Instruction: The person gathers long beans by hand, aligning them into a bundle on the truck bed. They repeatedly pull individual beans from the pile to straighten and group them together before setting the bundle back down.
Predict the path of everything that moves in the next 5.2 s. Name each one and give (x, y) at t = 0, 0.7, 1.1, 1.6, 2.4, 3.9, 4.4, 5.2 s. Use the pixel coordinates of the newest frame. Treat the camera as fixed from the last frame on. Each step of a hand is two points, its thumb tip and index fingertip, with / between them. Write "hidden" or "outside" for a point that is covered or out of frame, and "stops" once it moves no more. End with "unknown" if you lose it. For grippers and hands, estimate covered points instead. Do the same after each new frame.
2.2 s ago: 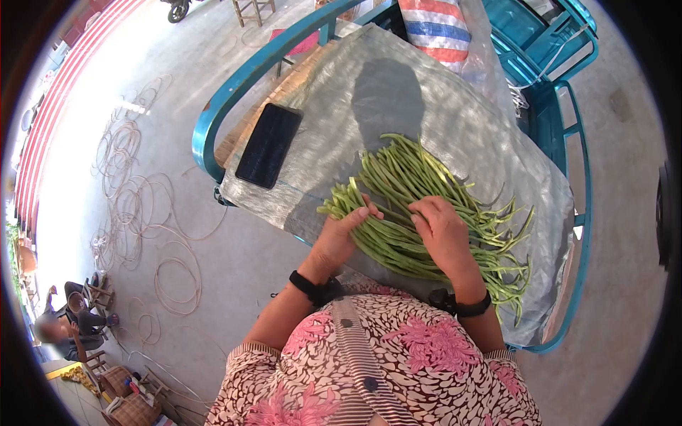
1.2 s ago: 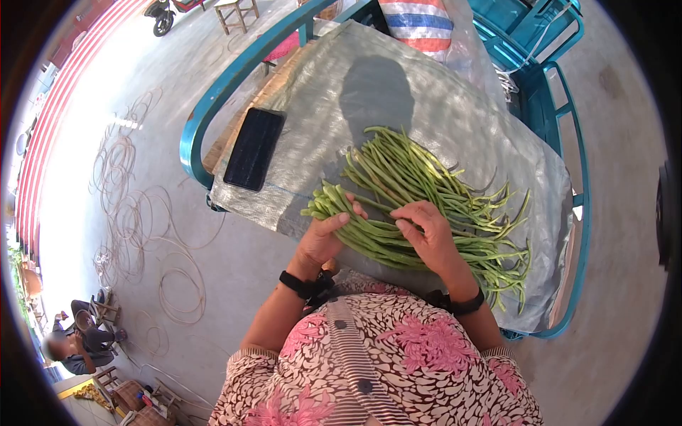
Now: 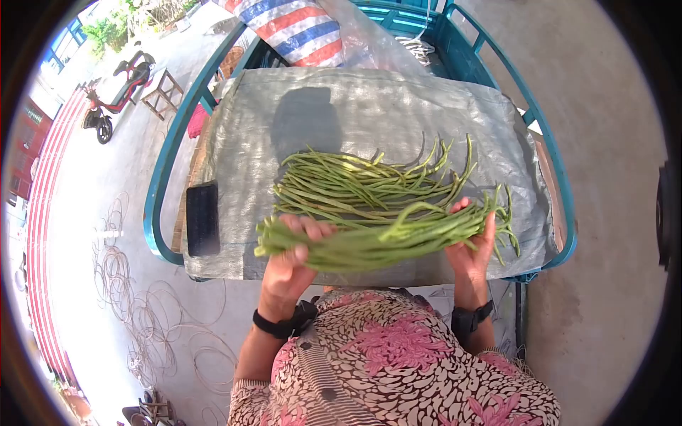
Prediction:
bundle of green long beans: (375, 242) (380, 211) (380, 209) (377, 210) (369, 207) (369, 207) (369, 207) (352, 267)
left hand: (302, 245)/(300, 224) (294, 189)/(302, 188) (295, 182)/(301, 182) (291, 178)/(299, 173) (255, 206)/(251, 193) (279, 216)/(290, 218) (276, 227)/(288, 224) (278, 236)/(292, 236)
right hand: (494, 212)/(470, 199) (504, 181)/(539, 184) (500, 175)/(518, 166) (391, 247)/(391, 235) (382, 244)/(380, 235) (356, 246)/(353, 239) (379, 237)/(382, 232) (355, 247)/(351, 238)

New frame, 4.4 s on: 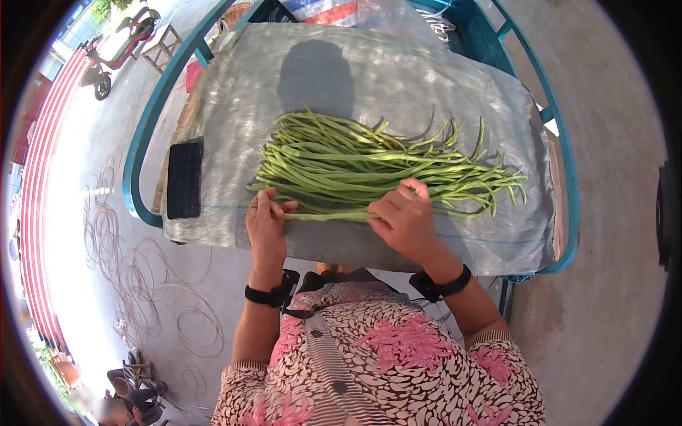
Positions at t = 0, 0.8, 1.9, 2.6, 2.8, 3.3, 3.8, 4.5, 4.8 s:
bundle of green long beans: (368, 181) (341, 242) (343, 241) (338, 239) (341, 238) (340, 235) (338, 234) (333, 232) (331, 232)
left hand: (261, 192)/(274, 190) (261, 203)/(277, 204) (274, 213)/(287, 210) (276, 209)/(293, 201) (274, 211)/(290, 204) (271, 210)/(284, 198) (272, 211)/(286, 206) (263, 209)/(275, 198) (260, 208)/(274, 194)
right hand: (373, 217)/(377, 211) (345, 223)/(342, 213) (330, 223)/(327, 213) (326, 234)/(322, 226) (330, 215)/(332, 206) (333, 220)/(335, 217) (323, 210)/(322, 203) (323, 209)/(323, 203) (319, 219)/(318, 213)

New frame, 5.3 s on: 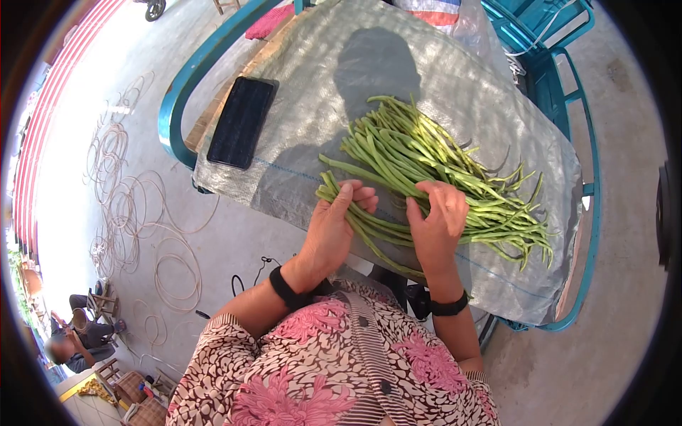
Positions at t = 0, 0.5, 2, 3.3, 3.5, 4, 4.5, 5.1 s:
left hand: (345, 186)/(358, 183) (352, 185)/(365, 173) (348, 193)/(361, 189) (349, 197)/(358, 187) (352, 196)/(360, 188) (354, 196)/(368, 193) (356, 195)/(371, 189) (356, 178)/(365, 181)
right hand: (413, 200)/(423, 183) (409, 214)/(413, 198) (399, 200)/(404, 191) (399, 218)/(399, 208) (397, 226)/(397, 217) (381, 190)/(384, 182) (392, 214)/(394, 207) (427, 194)/(431, 182)

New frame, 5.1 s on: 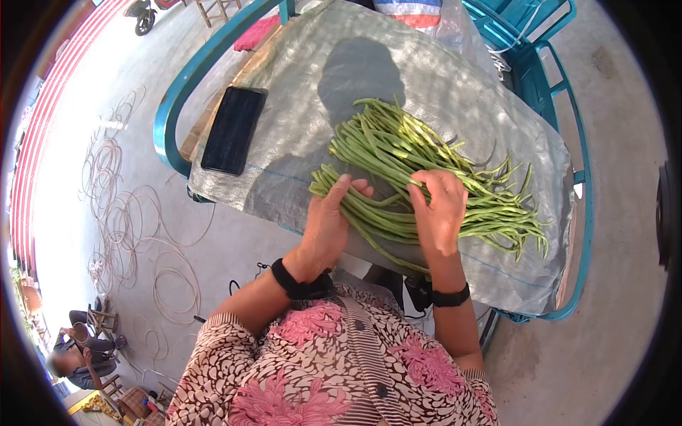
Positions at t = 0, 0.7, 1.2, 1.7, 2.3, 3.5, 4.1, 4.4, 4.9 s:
bundle of green long beans: (390, 224) (387, 219) (390, 221) (387, 221) (424, 223) (424, 235) (418, 233) (418, 234) (411, 229)
left hand: (344, 177)/(354, 180) (351, 185)/(354, 177) (351, 184)/(351, 177) (353, 183)/(357, 171) (381, 189)/(381, 179) (379, 186)/(384, 180) (361, 178)/(372, 178) (368, 172)/(381, 170) (364, 181)/(380, 176)
right hand: (414, 188)/(417, 177) (404, 207)/(407, 196) (429, 195)/(431, 182) (411, 222)/(405, 209) (397, 300)/(385, 285) (469, 239)/(449, 225) (482, 241)/(468, 220) (483, 244)/(469, 222) (482, 237)/(467, 217)

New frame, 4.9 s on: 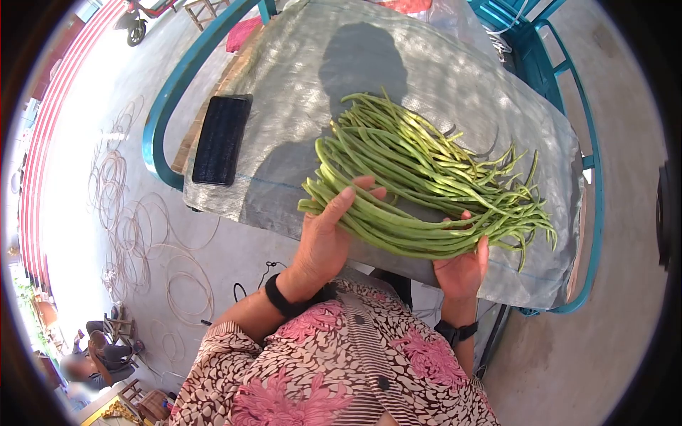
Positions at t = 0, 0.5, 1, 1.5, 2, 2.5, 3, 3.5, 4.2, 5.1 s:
bundle of green long beans: (405, 232) (401, 225) (413, 219) (422, 202) (417, 208) (408, 202) (434, 189) (427, 165) (433, 175) (431, 171)
left hand: (347, 188)/(367, 180) (341, 184)/(357, 170) (354, 168)/(359, 159) (363, 146)/(369, 145) (360, 161)/(366, 158) (361, 162)/(376, 153) (378, 126)/(388, 126) (367, 112)/(372, 107) (328, 135)/(319, 123) (341, 198)/(341, 191)
right hand: (484, 235)/(466, 214) (487, 233)/(477, 211) (508, 244)/(494, 212) (484, 224)/(473, 229) (456, 173)/(458, 159) (432, 189)/(429, 173) (434, 231)/(472, 183) (459, 192)/(463, 165) (455, 198)/(462, 160) (405, 225)/(404, 207)

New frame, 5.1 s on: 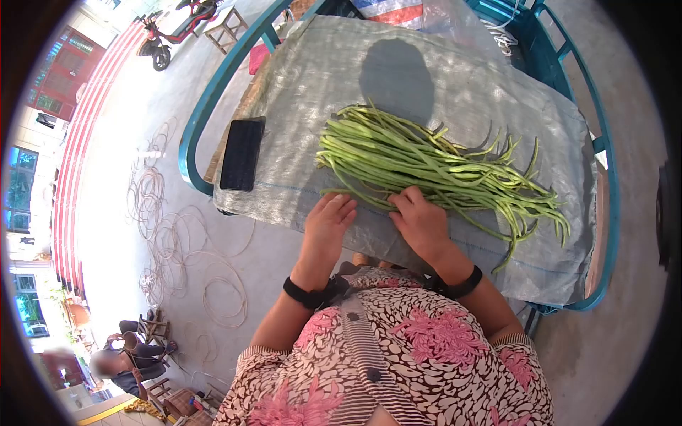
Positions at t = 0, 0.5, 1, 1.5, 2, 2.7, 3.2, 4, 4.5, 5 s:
bundle of green long beans: (416, 167) (375, 208) (376, 207) (362, 203) (361, 198) (385, 203) (402, 217) (407, 202) (407, 198) (419, 202)
left hand: (336, 195)/(339, 191) (326, 188)/(334, 191) (331, 190)/(343, 187) (325, 192)/(338, 188) (322, 190)/(334, 181) (357, 194)/(369, 189) (352, 179)/(370, 181) (325, 168)/(337, 169) (336, 162)/(342, 164) (343, 190)/(329, 158)
right hand: (396, 217)/(392, 201) (396, 217)/(393, 206) (379, 205)/(381, 192) (363, 189)/(364, 177) (362, 199)/(362, 189) (432, 221)/(417, 222) (477, 210)/(465, 201) (510, 211)/(507, 212) (509, 222)/(513, 219) (501, 223)/(505, 214)

